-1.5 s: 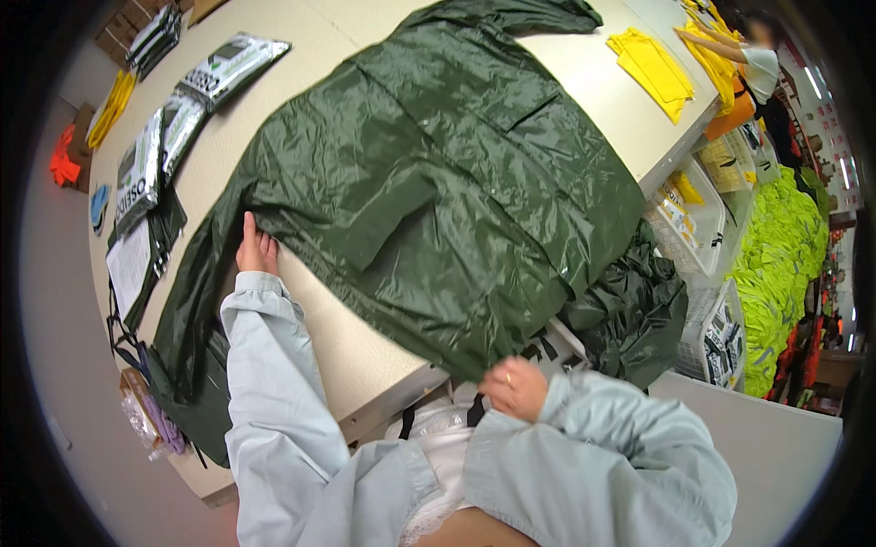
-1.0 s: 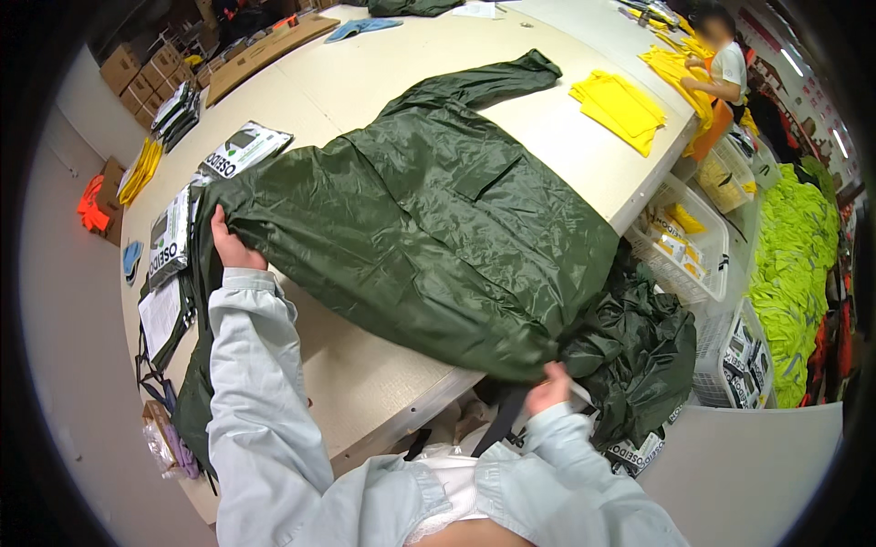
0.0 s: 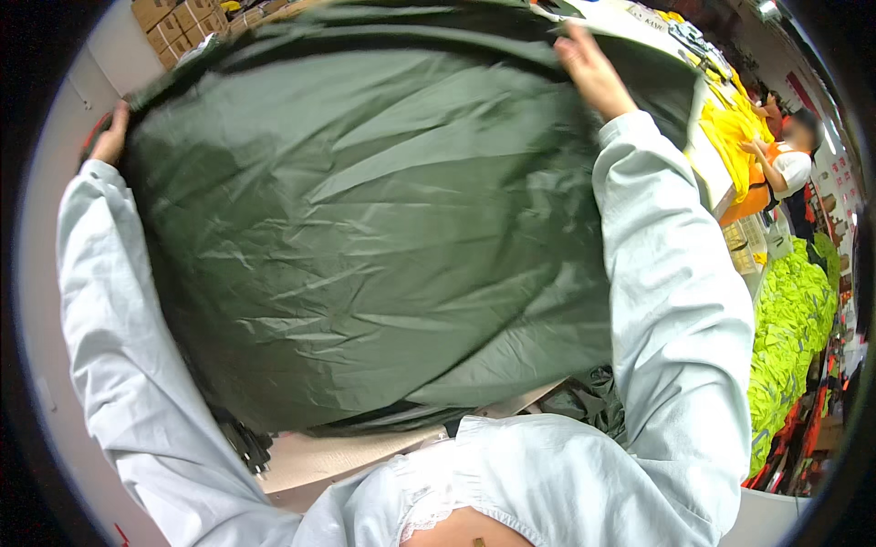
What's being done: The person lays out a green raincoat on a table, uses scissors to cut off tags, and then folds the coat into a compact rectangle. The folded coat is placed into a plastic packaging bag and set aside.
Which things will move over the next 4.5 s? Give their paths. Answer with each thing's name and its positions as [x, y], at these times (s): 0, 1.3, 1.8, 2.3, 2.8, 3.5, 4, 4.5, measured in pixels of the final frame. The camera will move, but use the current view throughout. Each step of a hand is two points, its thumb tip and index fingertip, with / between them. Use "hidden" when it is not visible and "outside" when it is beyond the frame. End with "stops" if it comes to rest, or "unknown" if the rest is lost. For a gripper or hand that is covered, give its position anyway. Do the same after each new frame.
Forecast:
green raincoat: [376, 226] [407, 242] [411, 276] [376, 289] [364, 298] [338, 308] [325, 249] [366, 315]
left hand: [136, 140]/[139, 156] [215, 433]/[228, 429] [274, 458]/[279, 452] [298, 462]/[290, 462] [264, 466]/[263, 466] [215, 439]/[217, 418] [194, 421]/[198, 407] [249, 458]/[251, 448]
right hand: [554, 51]/[560, 28] [686, 131]/[680, 130] [678, 233]/[681, 235] [400, 290]/[396, 254] [284, 321]/[296, 303] [384, 463]/[379, 433] [293, 327]/[291, 325] [419, 506]/[410, 503]

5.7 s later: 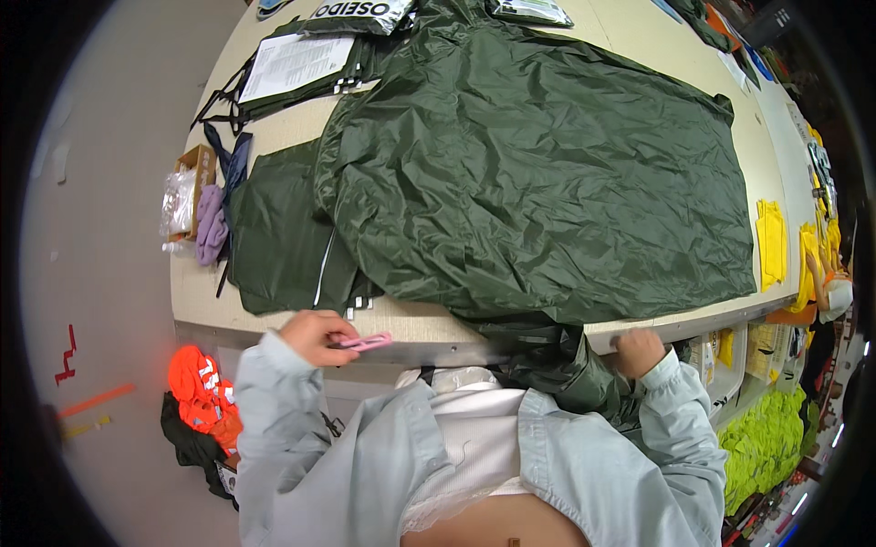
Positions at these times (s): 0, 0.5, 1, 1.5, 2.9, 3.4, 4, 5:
pink thread snips: [365, 342] [488, 121] [487, 75] [466, 76] stops
left hand: [356, 355]/[357, 337] [469, 140]/[466, 133] [445, 100]/[441, 102] [438, 87]/[439, 93] [424, 80]/[429, 83] stops
right hand: [611, 353]/[611, 345] [496, 154]/[492, 145] [496, 101]/[491, 90] [481, 99]/[472, 89] stops

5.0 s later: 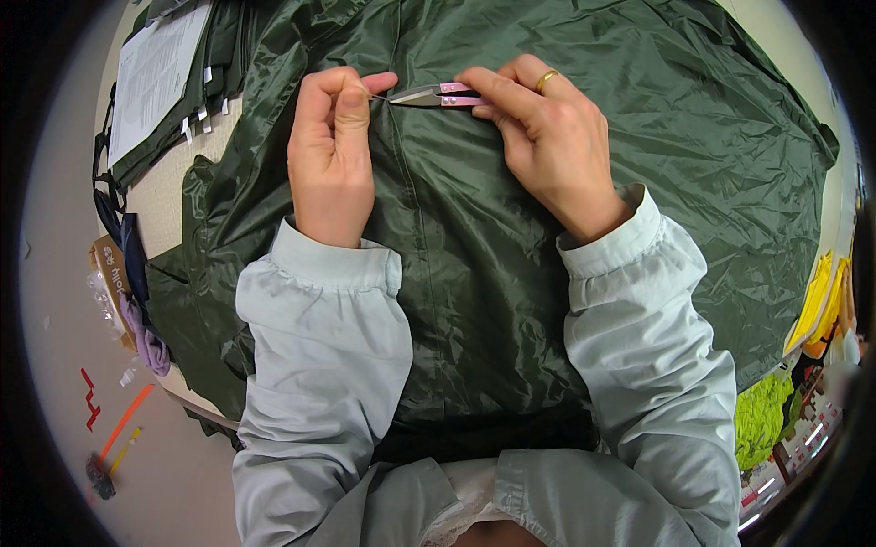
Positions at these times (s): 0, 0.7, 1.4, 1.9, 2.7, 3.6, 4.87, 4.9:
green raincoat: [506, 219] [506, 219] [506, 219] [506, 219] [506, 219] [625, 303] [713, 235] [706, 225]
pink thread snips: [445, 96] [459, 92] [447, 100] [449, 99] [352, 475] [334, 419] stops
left hand: [353, 85]/[367, 88] [371, 86]/[379, 89] [374, 72]/[373, 68] [361, 69]/[362, 71] [212, 428]/[198, 418] [473, 479]/[515, 493] [147, 422]/[119, 381] [136, 397]/[110, 353]
right hand: [491, 103]/[471, 85] [503, 108]/[487, 79] [492, 109]/[477, 91] [494, 106]/[479, 88] [370, 476]/[358, 466] [534, 525]/[526, 519] [824, 310]/[820, 302] [824, 300]/[819, 290]

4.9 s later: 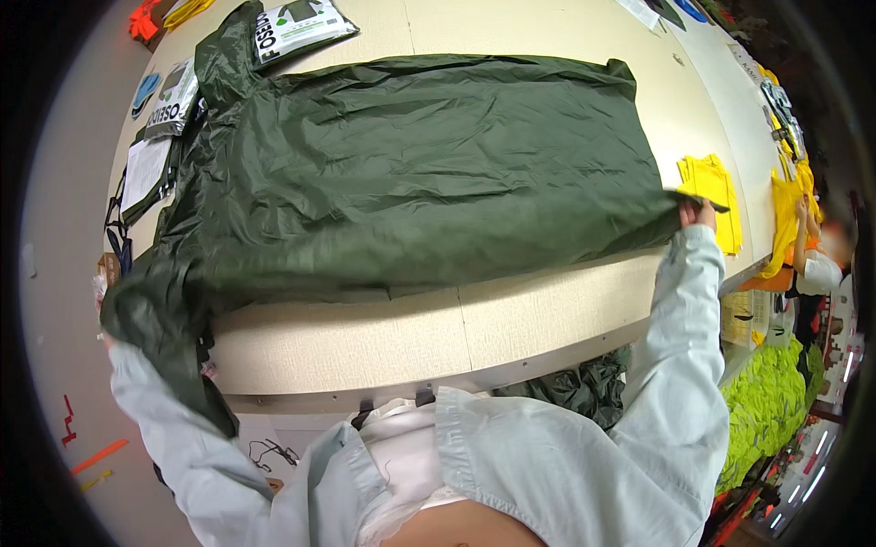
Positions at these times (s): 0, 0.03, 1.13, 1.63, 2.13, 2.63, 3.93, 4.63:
green raincoat: [418, 185] [415, 183] [395, 224] [362, 213] [344, 211] [355, 197] [398, 202] [398, 202]
left hand: [111, 306]/[106, 289] [112, 290]/[108, 274] [262, 266]/[246, 242] [229, 380]/[205, 385] [264, 393]/[228, 370] [174, 316]/[168, 313] [217, 288]/[210, 263] [283, 255]/[267, 226]
right hand: [707, 196]/[698, 194] [698, 186]/[688, 185] [620, 199]/[639, 188] [390, 332]/[376, 319] [322, 209]/[303, 212] [609, 52]/[570, 37] [326, 253]/[314, 230] [540, 216]/[541, 206]

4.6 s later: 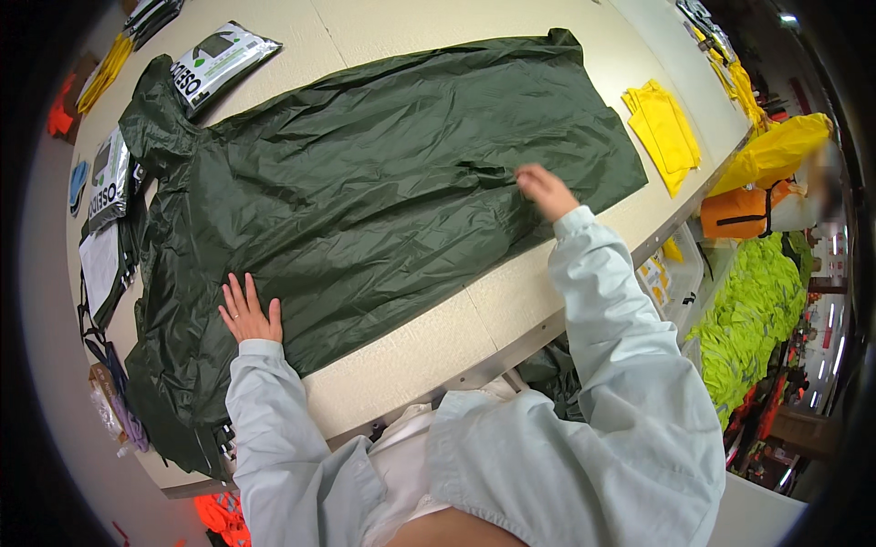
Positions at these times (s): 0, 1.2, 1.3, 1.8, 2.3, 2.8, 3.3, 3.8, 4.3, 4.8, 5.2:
right hand: [521, 181]/[518, 171] [505, 144]/[497, 137] [505, 142]/[496, 126] [498, 141]/[505, 137] [518, 210]/[519, 206] [518, 164]/[521, 167] [502, 190]/[494, 190] [511, 185]/[505, 180] [501, 161]/[487, 168] [513, 181]/[501, 178] [518, 173]/[523, 173]

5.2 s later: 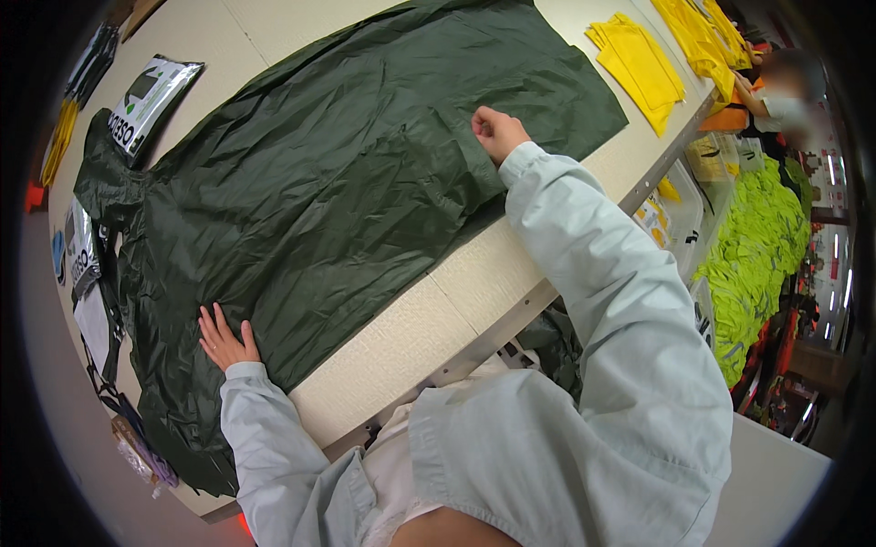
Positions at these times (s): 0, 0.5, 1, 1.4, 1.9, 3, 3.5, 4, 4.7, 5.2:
green raincoat: [335, 185] [340, 186] [345, 191] [345, 191] [345, 191] [378, 151] [400, 168] [399, 201] [381, 229] [365, 246]
right hand: [473, 137]/[480, 135] [505, 157]/[504, 152] [456, 133]/[459, 106] [410, 164]/[417, 123] [457, 46]/[459, 41] outside [614, 15]/[603, 9] [602, 98]/[603, 93] [559, 49]/[579, 43] [391, 111]/[374, 77]

